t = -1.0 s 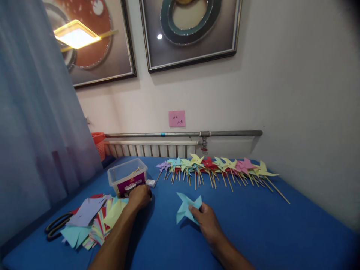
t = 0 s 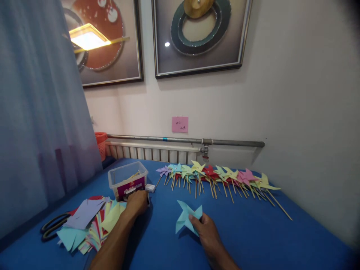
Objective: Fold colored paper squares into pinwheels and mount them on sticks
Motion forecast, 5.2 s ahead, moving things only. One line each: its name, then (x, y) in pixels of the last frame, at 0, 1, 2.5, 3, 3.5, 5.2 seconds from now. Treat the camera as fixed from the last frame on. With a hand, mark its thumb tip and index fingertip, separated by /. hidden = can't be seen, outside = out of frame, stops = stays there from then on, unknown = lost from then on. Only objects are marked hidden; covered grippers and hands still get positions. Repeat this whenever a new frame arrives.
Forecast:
left hand: (145, 201)/(146, 202) (167, 219)/(172, 222) (178, 205)/(178, 206) (189, 215)/(190, 218) (188, 214)/(187, 218) (185, 215)/(186, 217)

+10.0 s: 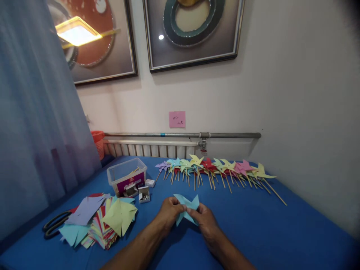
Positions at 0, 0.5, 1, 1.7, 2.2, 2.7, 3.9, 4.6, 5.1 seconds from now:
left hand: (188, 206)/(184, 208) (187, 207)/(184, 207) (188, 200)/(184, 206) (136, 165)/(137, 167) (134, 169)/(131, 169) unknown
right hand: (185, 206)/(182, 203) (185, 206)/(184, 204) (186, 205)/(183, 203) (185, 206)/(184, 207) (185, 206)/(184, 207) (185, 205)/(184, 206) (189, 201)/(191, 201) stops

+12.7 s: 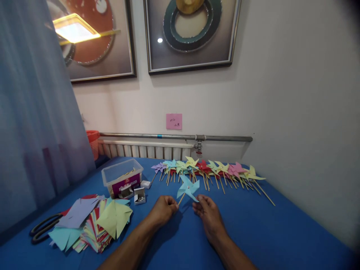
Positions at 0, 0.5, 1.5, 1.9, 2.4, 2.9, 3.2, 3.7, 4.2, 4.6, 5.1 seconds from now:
left hand: (179, 207)/(176, 209) (178, 205)/(176, 207) (178, 208)/(178, 209) (180, 208)/(179, 209) (184, 214)/(182, 212) (180, 211)/(179, 209) stops
right hand: (196, 194)/(198, 196) (191, 197)/(189, 198) (200, 191)/(201, 198) (189, 198)/(191, 206) (184, 202)/(187, 210) (199, 193)/(200, 189) (202, 189)/(202, 195) (191, 197)/(193, 203) (196, 193)/(195, 194) (206, 188)/(204, 184) (206, 188)/(204, 184)

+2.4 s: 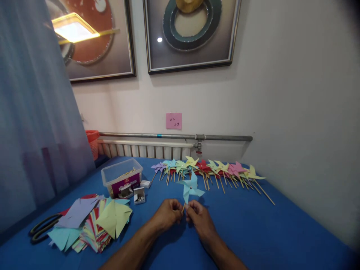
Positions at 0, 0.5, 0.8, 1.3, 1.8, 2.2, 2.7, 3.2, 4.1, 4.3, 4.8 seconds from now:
right hand: (183, 203)/(187, 210) (198, 193)/(199, 189) (202, 190)/(202, 195) (190, 197)/(192, 203) (196, 193)/(195, 194) (206, 188)/(204, 184) (206, 188)/(203, 184) (203, 190)/(201, 190) (196, 193)/(196, 193) (195, 194)/(195, 194) (208, 187)/(206, 188)

